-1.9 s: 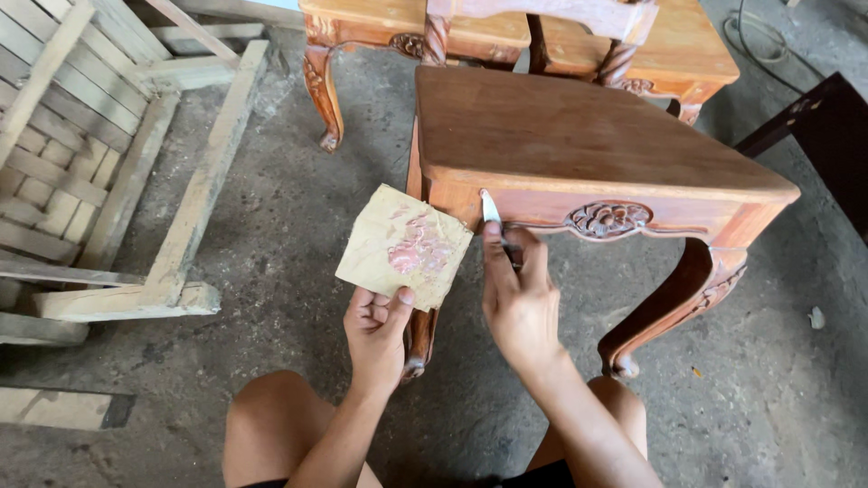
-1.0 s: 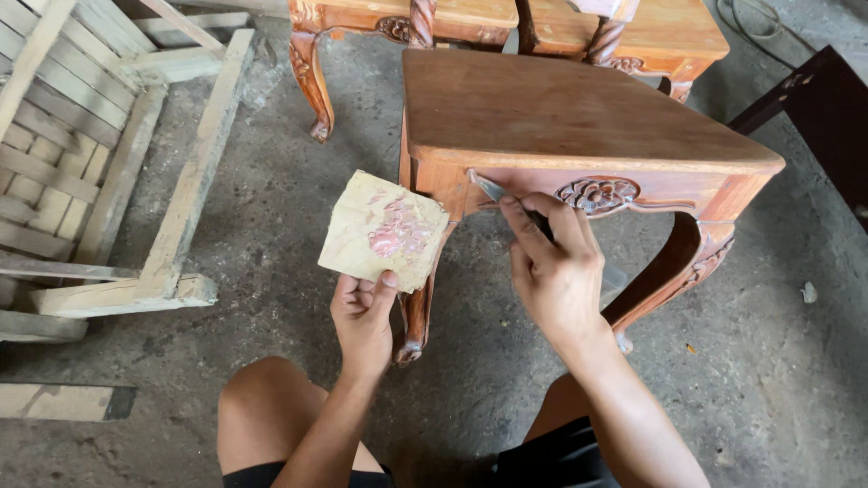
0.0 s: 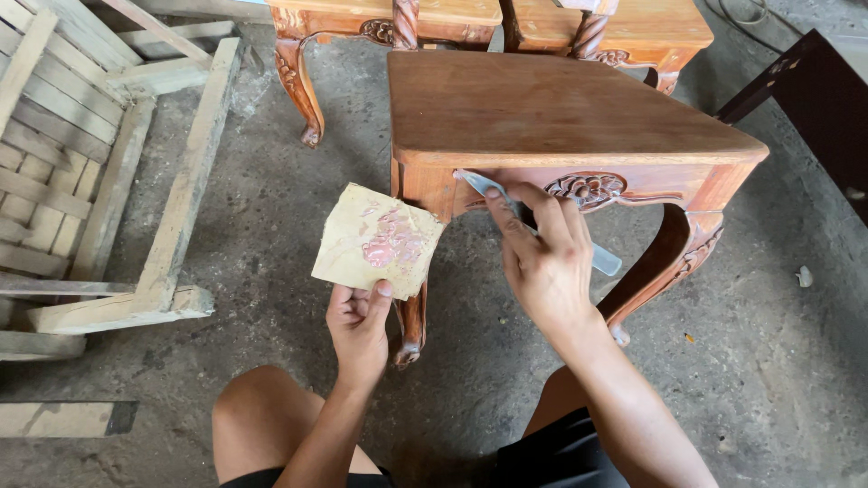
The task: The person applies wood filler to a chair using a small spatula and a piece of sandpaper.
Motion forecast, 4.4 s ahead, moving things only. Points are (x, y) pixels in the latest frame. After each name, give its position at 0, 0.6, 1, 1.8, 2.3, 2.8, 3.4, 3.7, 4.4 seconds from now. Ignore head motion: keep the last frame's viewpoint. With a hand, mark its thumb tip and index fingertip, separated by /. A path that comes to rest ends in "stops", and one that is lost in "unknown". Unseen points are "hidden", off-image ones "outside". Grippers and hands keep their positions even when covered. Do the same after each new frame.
small metal spatula: (526, 216) (523, 225) (533, 215) (522, 237) (509, 246) (521, 251) (522, 230) (529, 222) (530, 200)
right hand: (516, 227)/(492, 191) (513, 242)/(486, 203) (518, 228)/(496, 191) (512, 249)/(490, 212) (504, 264)/(478, 221) (512, 254)/(489, 228) (517, 246)/(489, 210) (526, 231)/(497, 202) (526, 213)/(504, 191)

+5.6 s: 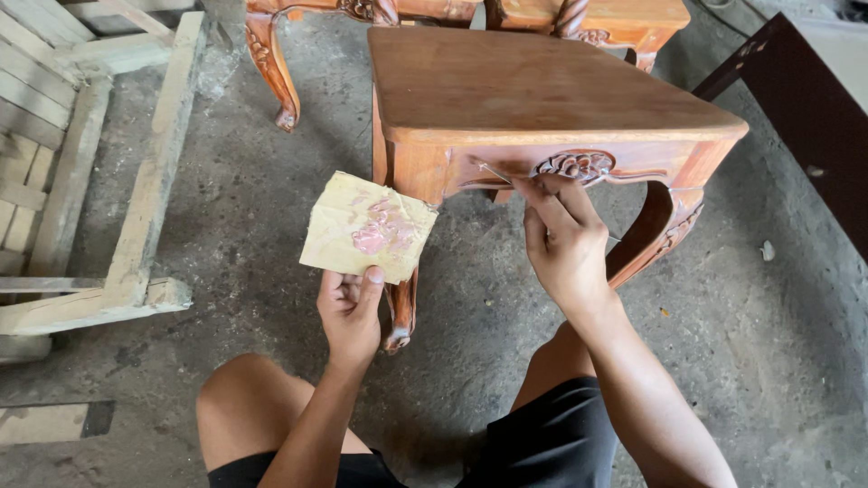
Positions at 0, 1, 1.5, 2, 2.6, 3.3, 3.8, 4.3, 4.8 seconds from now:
yellow sandpaper with pink filler: (368, 228) (473, 223) (695, 52) (666, 58) (673, 57) (663, 62) (664, 59) (669, 63) (663, 60)
small metal spatula: (533, 191) (622, 305) (713, 197) (733, 189) (722, 178) (730, 177) (711, 182) (709, 178) (721, 170)
left hand: (375, 270)/(364, 247) (482, 264)/(467, 238) (659, 98)/(643, 90) (642, 104)/(621, 100) (648, 104)/(627, 99) (642, 103)/(623, 98) (641, 102)/(623, 97) (648, 99)/(631, 93) (643, 104)/(617, 103)
right hand: (537, 207)/(521, 181) (618, 308)/(621, 290) (703, 203)/(712, 181) (707, 193)/(713, 170) (710, 191)/(698, 162) (709, 185)/(703, 162) (697, 193)/(696, 170) (683, 193)/(690, 158) (711, 187)/(694, 150)

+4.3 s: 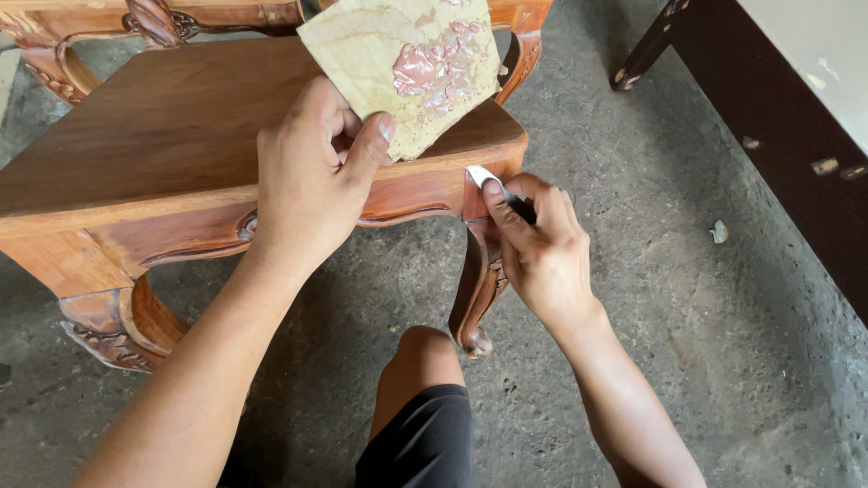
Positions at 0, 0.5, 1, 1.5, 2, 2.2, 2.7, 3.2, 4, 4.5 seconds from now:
yellow sandpaper with pink filler: (406, 65) (405, 59) (408, 66) (412, 68) (451, 114) (479, 152) (439, 104) (419, 78) (422, 72) (426, 78)
small metal spatula: (519, 205) (525, 197) (527, 221) (579, 335) (696, 414) (649, 361) (571, 229) (570, 211) (572, 201) (563, 204)
left hand: (386, 116)/(369, 108) (390, 122)/(367, 121) (391, 124)/(369, 124) (392, 129)/(369, 119) (431, 196)/(401, 179) (449, 226)/(425, 195) (421, 180)/(394, 155) (409, 145)/(381, 140) (413, 148)/(383, 146) (413, 149)/(383, 147)
right hand: (499, 223)/(485, 182) (524, 215)/(480, 174) (525, 242)/(490, 210) (566, 334)/(569, 311) (678, 412)/(686, 388) (639, 369)/(639, 346) (551, 234)/(534, 210) (561, 221)/(534, 195) (564, 216)/(542, 191) (555, 218)/(522, 188)

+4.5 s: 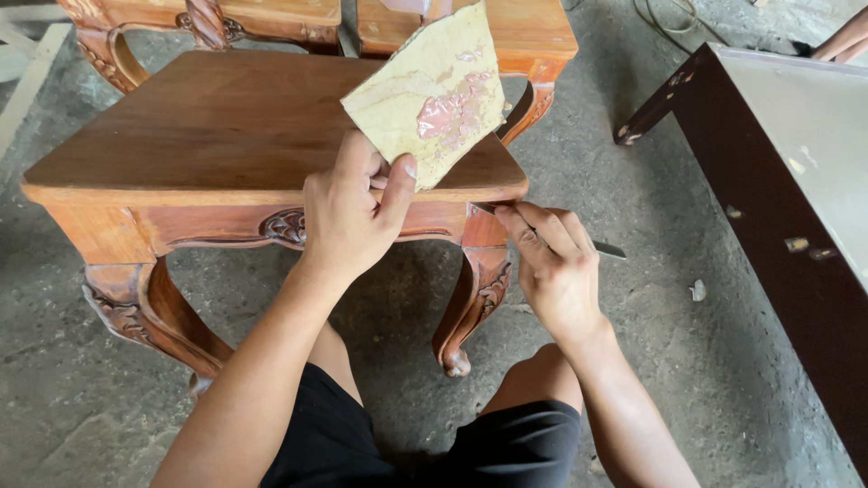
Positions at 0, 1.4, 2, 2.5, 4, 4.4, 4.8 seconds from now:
yellow sandpaper with pink filler: (430, 99) (427, 124) stops
small metal spatula: (540, 228) (512, 255) (525, 248) (521, 262) (532, 236) (529, 227) (533, 235)
right hand: (532, 240)/(504, 208) (510, 267)/(501, 243) (521, 264)/(491, 230) (525, 285)/(483, 244) (535, 253)/(501, 215) (535, 246)/(503, 217) (531, 248)/(502, 215)

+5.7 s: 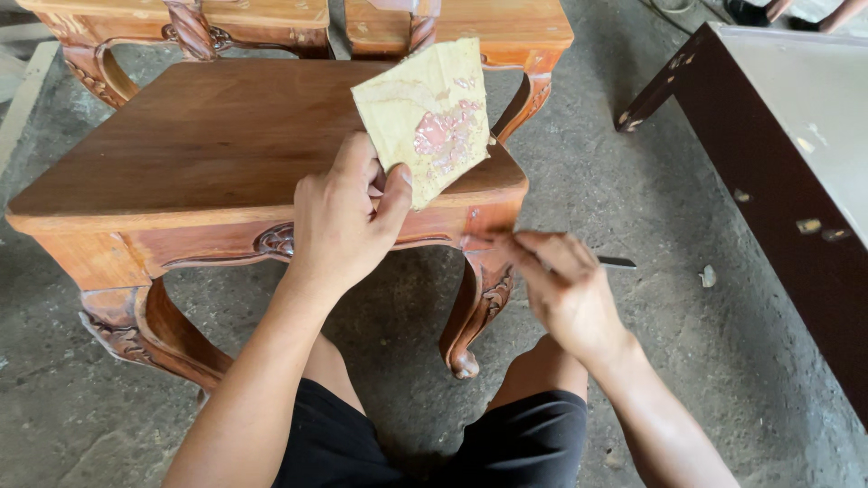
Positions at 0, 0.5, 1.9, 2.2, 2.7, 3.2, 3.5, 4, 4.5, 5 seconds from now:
yellow sandpaper with pink filler: (425, 119) (409, 118) (453, 136) (440, 153) (364, 324) (381, 308) (352, 317) (343, 369) (380, 376) (385, 379)
small metal spatula: (545, 249) (539, 264) (538, 329) (528, 372) (543, 416) (562, 476) outside (496, 364) stops
left hand: (404, 169)/(383, 159) (389, 159)/(372, 146) (409, 156)/(395, 161) (440, 176)/(424, 140) (340, 344)/(344, 330) (363, 331)/(369, 319) (333, 337)/(340, 331) (327, 389)/(330, 387) (369, 399)/(371, 391) (375, 400)/(377, 390)
right hand: (540, 262)/(505, 233) (541, 281)/(512, 255) (555, 319)/(547, 315) (543, 361)/(523, 361) (510, 446)/(506, 438) unknown

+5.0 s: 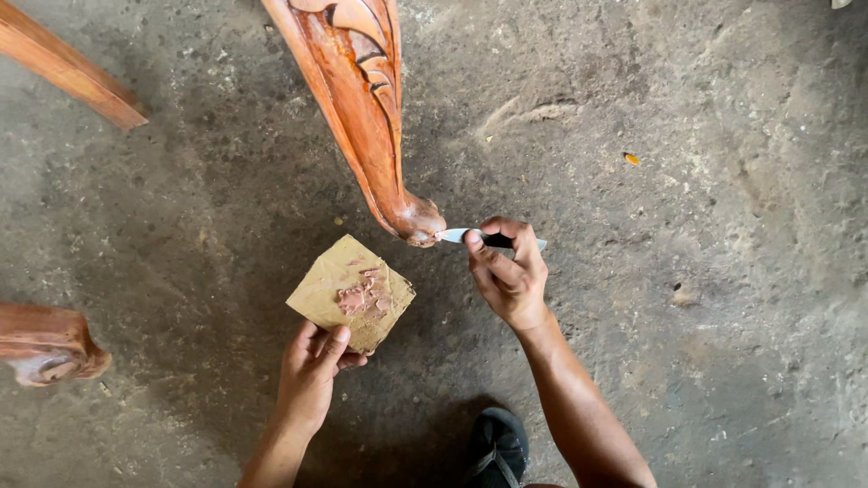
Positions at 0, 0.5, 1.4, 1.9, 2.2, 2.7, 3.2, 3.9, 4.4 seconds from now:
yellow sandpaper with pink filler: (351, 294) (355, 294) (375, 301) (380, 311) (387, 317) stops
small metal spatula: (492, 240) (476, 245) (481, 241) (487, 222) (478, 256) (462, 242) (492, 220) (466, 248) (462, 245)
left hand: (341, 326)/(347, 309) (346, 327)/(354, 314) (364, 333)/(371, 327) (365, 339)/(372, 329) (370, 343)/(376, 331) (373, 348)/(380, 340) stops
right hand: (470, 248)/(466, 234) (472, 248)/(471, 237) (464, 245)/(454, 235) (469, 233)/(459, 221) (472, 249)/(479, 223) (460, 249)/(458, 221) (460, 222)/(456, 199) (464, 248)/(465, 229) (457, 256)/(458, 233)

